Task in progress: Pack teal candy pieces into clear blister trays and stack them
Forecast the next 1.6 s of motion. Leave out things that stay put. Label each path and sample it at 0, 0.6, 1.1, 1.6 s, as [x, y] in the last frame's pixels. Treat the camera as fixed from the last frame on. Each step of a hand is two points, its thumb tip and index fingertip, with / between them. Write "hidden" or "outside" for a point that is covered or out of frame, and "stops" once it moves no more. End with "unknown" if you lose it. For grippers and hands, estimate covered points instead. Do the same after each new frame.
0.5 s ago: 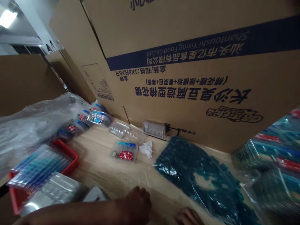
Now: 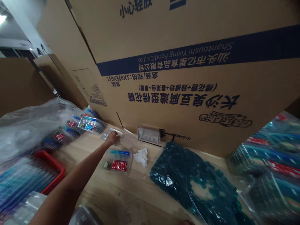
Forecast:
clear plastic blister tray: [127, 139] outside outside outside
left hand: [120, 132]/[119, 132] [141, 211]/[138, 197] outside/[168, 224] outside

